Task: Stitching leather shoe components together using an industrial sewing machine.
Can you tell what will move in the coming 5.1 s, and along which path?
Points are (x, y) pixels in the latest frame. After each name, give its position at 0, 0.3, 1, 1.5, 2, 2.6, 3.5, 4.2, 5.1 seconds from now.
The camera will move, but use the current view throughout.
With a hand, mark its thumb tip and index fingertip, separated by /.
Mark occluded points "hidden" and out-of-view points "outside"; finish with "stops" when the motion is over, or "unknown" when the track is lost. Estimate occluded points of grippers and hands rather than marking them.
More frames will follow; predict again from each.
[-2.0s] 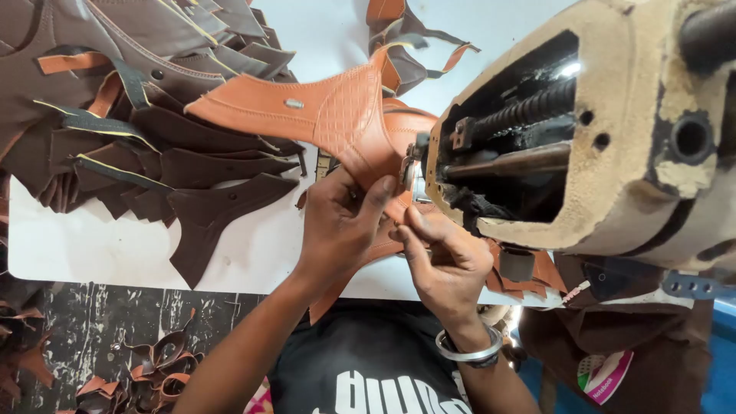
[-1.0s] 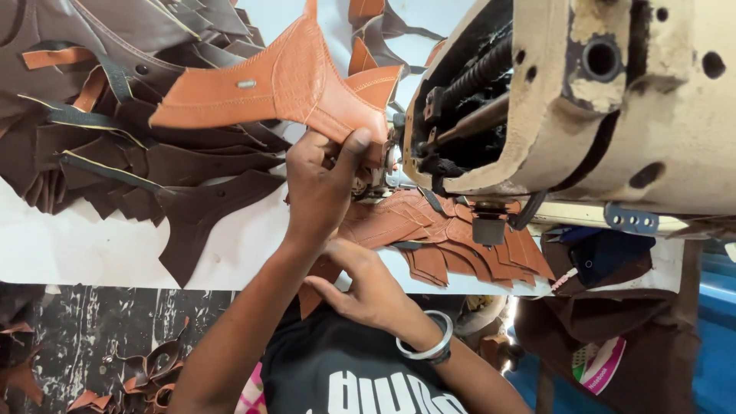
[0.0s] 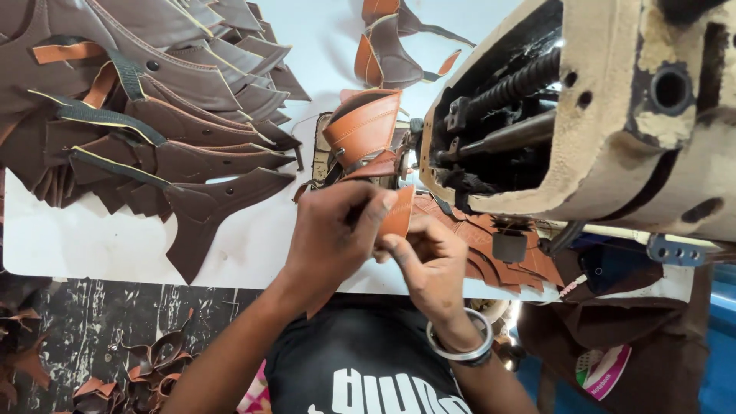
tan leather sandal upper: (385, 205) (382, 197) (378, 123) (375, 116) stops
tan leather sandal upper: (358, 234) (358, 234) (358, 234) (360, 234) (336, 271) (315, 121) (303, 92) (379, 211) (390, 201)
left hand: (391, 197)/(390, 209) (381, 177)/(376, 189) (389, 110)/(386, 110) (428, 297)/(413, 294) (401, 304)/(390, 256) (380, 177)/(374, 168) (372, 127)/(371, 129) (421, 300)/(417, 277) (384, 183)/(382, 203)
right hand: (388, 238)/(389, 238) (368, 244)/(372, 247) (380, 201)/(378, 188) (401, 247)/(404, 202) (396, 287)/(405, 255) (389, 222)/(402, 207) (383, 220)/(385, 212) (408, 297)/(419, 283) (371, 246)/(373, 255)

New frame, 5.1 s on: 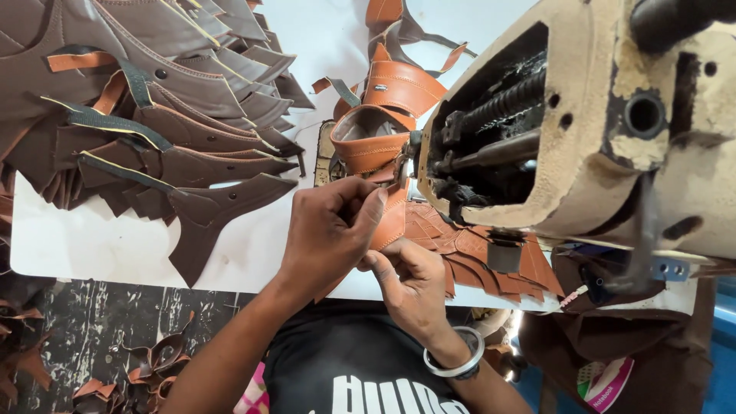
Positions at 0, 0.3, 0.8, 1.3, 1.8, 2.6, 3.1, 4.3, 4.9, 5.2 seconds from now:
tan leather sandal upper: (388, 213) (390, 197) (406, 131) (405, 101) stops
tan leather sandal upper: hidden hidden (350, 258) (368, 249) (313, 188) (330, 111) (307, 132) (388, 201) (379, 167) (388, 142)
left hand: (382, 194)/(380, 214) (385, 168)/(381, 173) (401, 129)/(398, 110) (437, 321)/(415, 311) (374, 227)/(368, 231) (392, 159)/(391, 167) (370, 153)/(381, 170) (390, 192)/(390, 204) (391, 158)/(387, 168) (402, 122)/(395, 135)
right hand: (370, 255)/(372, 264) (374, 231)/(375, 239) (380, 230)/(389, 220) (422, 260)/(429, 255) (399, 272)/(409, 236) (409, 214)/(413, 194) (371, 253)/(371, 238) (373, 254)/(368, 251) (371, 228)/(368, 234) (378, 205)/(376, 201)

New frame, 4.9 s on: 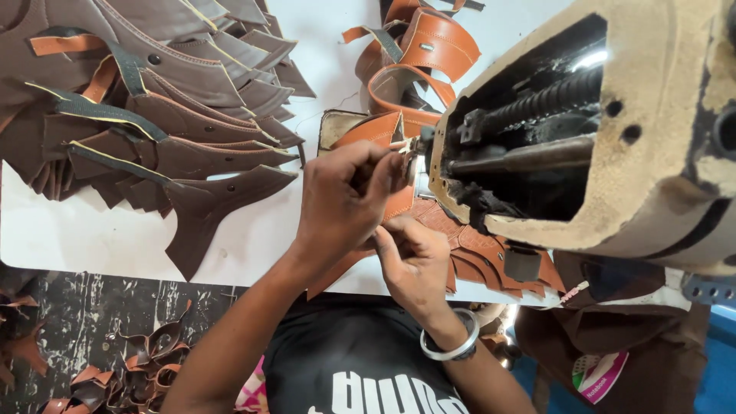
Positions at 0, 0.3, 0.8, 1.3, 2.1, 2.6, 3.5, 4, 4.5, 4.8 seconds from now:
tan leather sandal upper: (385, 167) (393, 141) (317, 129) stops
tan leather sandal upper: hidden (351, 247) (404, 238) (420, 261) (323, 125) (331, 89) (354, 222) (408, 229) (395, 217) (400, 211)
left hand: (397, 156)/(393, 165) (410, 116)/(401, 130) (404, 244)/(398, 217) (430, 307)/(444, 258) (396, 183)/(399, 186) (405, 145)/(400, 160) (438, 290)/(439, 293) (413, 227)/(414, 218) (396, 189)/(393, 195) (401, 188)/(390, 197)
right hand: (374, 228)/(371, 234) (381, 203)/(378, 199) (407, 256)/(421, 226) (461, 267)/(478, 256) (401, 231)/(409, 209) (413, 214)/(420, 192) (360, 309)/(359, 282) (394, 261)/(388, 238) (369, 259)/(370, 263) (373, 253)/(378, 257)

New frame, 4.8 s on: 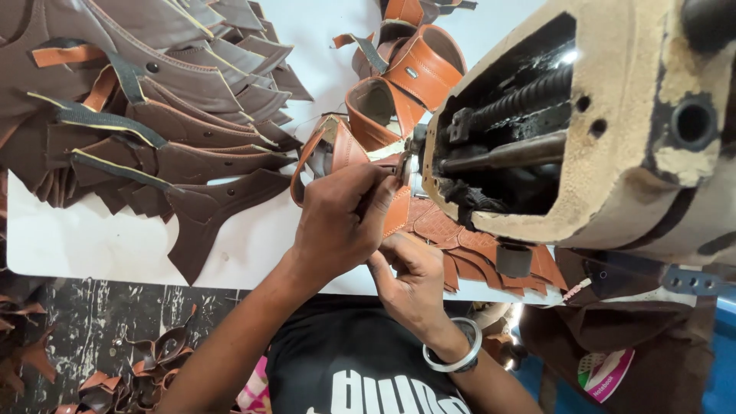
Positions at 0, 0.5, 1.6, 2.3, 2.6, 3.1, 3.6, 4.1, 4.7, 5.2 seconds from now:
tan leather sandal upper: (393, 207) (384, 142) (382, 162) stops
stack of tan leather uppers: (485, 258) (485, 258) (466, 257) (505, 257) (510, 261) (467, 259) (490, 295) (614, 331) (476, 264) (462, 284)
left hand: (392, 182)/(382, 192) (394, 132)/(395, 132) (408, 283)/(405, 273) (469, 251)/(462, 231) (456, 252)/(453, 239) (441, 262)/(447, 255) (483, 287)/(497, 257) (449, 278)/(457, 253) (432, 268)/(439, 240) (473, 287)/(453, 243)
right hand: (367, 248)/(373, 252) (367, 205)/(362, 201) (499, 268)/(526, 230) (498, 262)/(509, 233) (488, 266)/(488, 256) (499, 258)/(496, 246) (482, 283)/(497, 263) (569, 272)/(555, 265) (479, 267)/(492, 251) (483, 280)/(463, 272)

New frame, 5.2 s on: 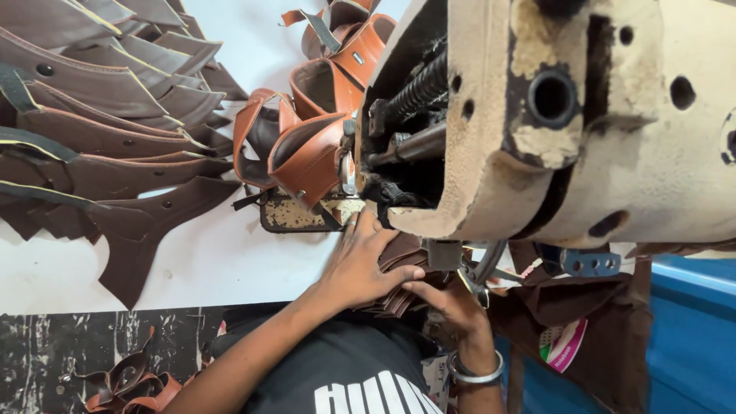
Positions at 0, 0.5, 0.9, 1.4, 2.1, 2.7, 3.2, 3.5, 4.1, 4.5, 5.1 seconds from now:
tan leather sandal upper: hidden hidden hidden hidden hidden hidden hidden hidden hidden (402, 288) (385, 270)
stack of tan leather uppers: (408, 276) (409, 279) (413, 277) (388, 268) (383, 261) (393, 271) (396, 288) (406, 291) (397, 278) (393, 288) (378, 274)
left hand: (419, 278)/(399, 235) (378, 268)/(378, 223) (394, 272)/(384, 244) (353, 260)/(350, 247) (362, 257)/(348, 235) (369, 249)/(358, 227) (384, 262)/(363, 238) (388, 259)/(367, 249) (368, 245)/(373, 249) (388, 282)/(391, 255) (335, 266)/(311, 253)
right hand: (441, 269)/(420, 263) (399, 285)/(397, 262) (396, 287)/(398, 268) (395, 263)/(397, 260) (429, 239)/(432, 234) (435, 237)/(439, 228) (450, 212)/(456, 191) (458, 167)/(477, 148) (421, 262)/(426, 239) (420, 263)/(409, 246) (397, 256)/(401, 251)

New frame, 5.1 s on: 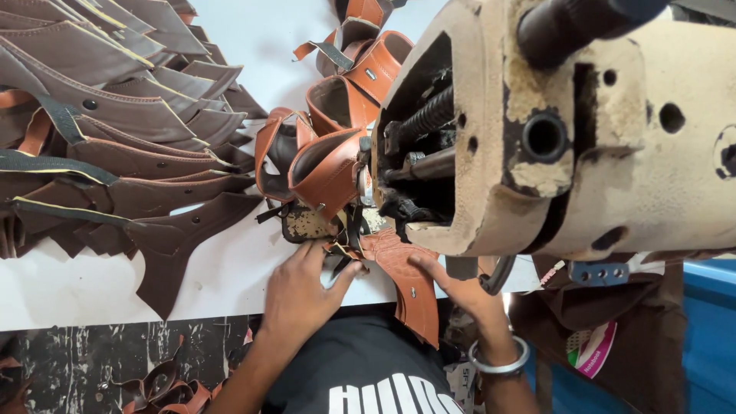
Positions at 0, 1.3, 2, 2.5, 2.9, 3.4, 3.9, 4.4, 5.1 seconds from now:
tan leather sandal upper: (405, 270) (407, 258) (271, 274) (265, 185) (259, 146) (270, 121) (265, 65) (229, 145) (312, 226)
stack of tan leather uppers: (403, 270) (394, 248) stops
left hand: (357, 266)/(332, 254) (430, 370)/(420, 351) (347, 281)/(331, 248) (333, 224)/(319, 203) (328, 189)/(316, 176) (333, 165)/(326, 155) (327, 118)/(320, 119) (128, 203)/(72, 161) (354, 346)/(338, 343)
right hand: (416, 256)/(419, 251) (465, 233)/(464, 210) (385, 290)/(395, 261) (354, 260)/(357, 236) (350, 234)/(350, 212) (359, 222)/(360, 201) (401, 213)/(403, 196) (408, 231)/(411, 207) (370, 308)/(365, 289)

